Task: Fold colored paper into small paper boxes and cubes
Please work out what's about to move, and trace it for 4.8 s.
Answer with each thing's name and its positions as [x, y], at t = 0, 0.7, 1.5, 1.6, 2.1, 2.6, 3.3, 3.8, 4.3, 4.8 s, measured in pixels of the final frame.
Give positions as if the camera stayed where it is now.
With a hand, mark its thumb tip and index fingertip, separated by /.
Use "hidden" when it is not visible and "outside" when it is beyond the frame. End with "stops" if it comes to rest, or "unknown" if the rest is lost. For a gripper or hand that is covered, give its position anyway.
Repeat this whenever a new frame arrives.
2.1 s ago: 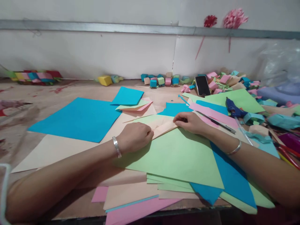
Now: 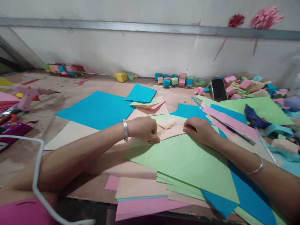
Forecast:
peach folded paper: [171, 130] [174, 129] [178, 128] [178, 128] [178, 128] [175, 127] [176, 128] [168, 130] [169, 128] [172, 131]
left hand: [158, 140]/[148, 142] [155, 141]/[171, 141] [150, 142]/[173, 139] [151, 141]/[174, 140] [155, 142]/[173, 140] [166, 143]/[177, 137] [161, 144]/[172, 140] [139, 148]/[130, 149] [164, 125]/[166, 116] [162, 125]/[166, 125]
right hand: [185, 128]/[186, 130] [186, 127]/[185, 129] [198, 129]/[200, 135] [200, 126]/[198, 130] [197, 123]/[188, 122] [189, 127]/[182, 122] [193, 136]/[194, 140] [193, 136]/[194, 141] [187, 131]/[183, 129] [192, 134]/[184, 136]

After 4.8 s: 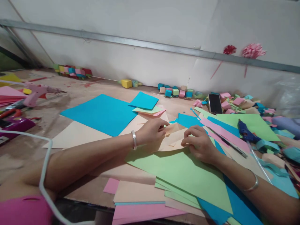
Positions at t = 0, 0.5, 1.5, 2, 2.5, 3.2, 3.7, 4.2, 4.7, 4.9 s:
peach folded paper: [172, 138] [167, 141] [177, 133] [176, 134] [175, 134] [177, 133] [176, 134] [173, 134] [171, 135] [170, 134]
left hand: [163, 132]/[166, 132] [163, 132]/[165, 136] [178, 142]/[171, 138] [168, 137]/[167, 137] [167, 137]/[168, 135] [166, 137]/[166, 141] [164, 138]/[164, 141] [155, 138]/[152, 139] [149, 128]/[147, 130] [163, 125]/[163, 125]
right hand: [191, 143]/[183, 144] [188, 146]/[190, 150] [185, 139]/[186, 140] [184, 138]/[189, 141] [185, 137]/[183, 136] [197, 140]/[193, 141] [199, 148]/[195, 151] [198, 148]/[195, 152] [200, 147]/[199, 154] [199, 146]/[197, 151]

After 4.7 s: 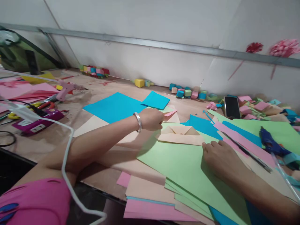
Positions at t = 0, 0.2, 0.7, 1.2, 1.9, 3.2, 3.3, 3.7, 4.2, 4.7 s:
peach folded paper: [181, 136] [181, 135] [182, 143] [185, 146] [184, 147] [187, 130] [186, 130] [188, 135] [188, 141] [191, 145]
left hand: [161, 127]/[158, 129] [174, 125]/[174, 125] [178, 137]/[185, 134] [181, 140]/[188, 137] [177, 140]/[181, 142] [198, 148]/[202, 143] [190, 150]/[196, 140] [184, 144]/[192, 138] [188, 135]/[195, 135] [194, 144]/[201, 139]
right hand: [214, 153]/[211, 160] [213, 151]/[210, 156] [202, 147]/[194, 140] [198, 143]/[195, 143] [193, 155]/[193, 156] [185, 155]/[182, 138] [185, 156]/[184, 137] [195, 148]/[194, 133] [197, 150]/[191, 140] [198, 141]/[198, 141]

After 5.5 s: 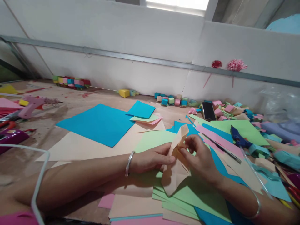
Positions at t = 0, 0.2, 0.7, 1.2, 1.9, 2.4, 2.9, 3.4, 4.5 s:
peach folded paper: [175, 161] [175, 161] [176, 158] [176, 160] [181, 164] [178, 165] [179, 169] [183, 179] [179, 175]
left hand: [177, 161]/[182, 154] [177, 159]/[182, 154] [177, 154]/[179, 148] [177, 155]/[181, 149] [174, 142]/[176, 144] [179, 163]/[177, 149] [177, 151]/[177, 145] [178, 159]/[175, 158] [173, 149]/[168, 151]
right hand: [182, 147]/[186, 145] [180, 148]/[182, 145] [179, 149]/[181, 144] [183, 146]/[181, 146] [182, 145]/[184, 138] [181, 146]/[182, 142] [182, 149]/[179, 148] [180, 156]/[177, 159] [187, 159]/[177, 154]

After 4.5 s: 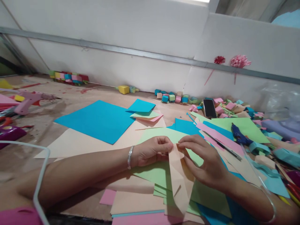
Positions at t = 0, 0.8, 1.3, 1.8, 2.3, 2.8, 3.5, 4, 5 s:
peach folded paper: [181, 173] [179, 180] [177, 168] [181, 149] [181, 146] [179, 140] [175, 144] [177, 145] [178, 143]
left hand: [175, 146]/[170, 148] [180, 156]/[175, 155] [181, 148]/[180, 151] [177, 166]/[182, 151] [177, 159]/[183, 151] [181, 150]/[184, 148] [180, 161]/[181, 138] [182, 160]/[183, 143] [176, 150]/[177, 140]
right hand: [189, 156]/[179, 151] [185, 153]/[182, 158] [186, 152]/[181, 153] [181, 149]/[184, 155] [181, 153]/[179, 157] [183, 147]/[186, 147] [180, 147]/[176, 145] [182, 145]/[189, 142] [185, 143]/[181, 140]

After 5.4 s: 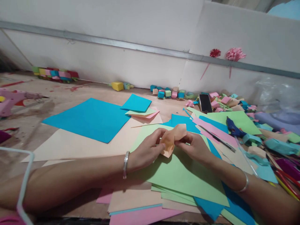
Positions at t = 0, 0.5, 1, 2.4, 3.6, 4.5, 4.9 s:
peach folded paper: [171, 140] [169, 140] [171, 146] [165, 147] [176, 141] [175, 137] [174, 138]
left hand: [165, 146]/[172, 139] [167, 148]/[169, 140] [163, 148]/[170, 147] [166, 148]/[171, 145] [176, 158]/[172, 139] [171, 147]/[170, 134] [169, 139]/[171, 136]
right hand: [176, 142]/[174, 143] [177, 145]/[183, 141] [174, 152]/[170, 155] [175, 149]/[172, 149] [179, 138]/[177, 138] [181, 135]/[178, 136] [182, 136]/[178, 135]

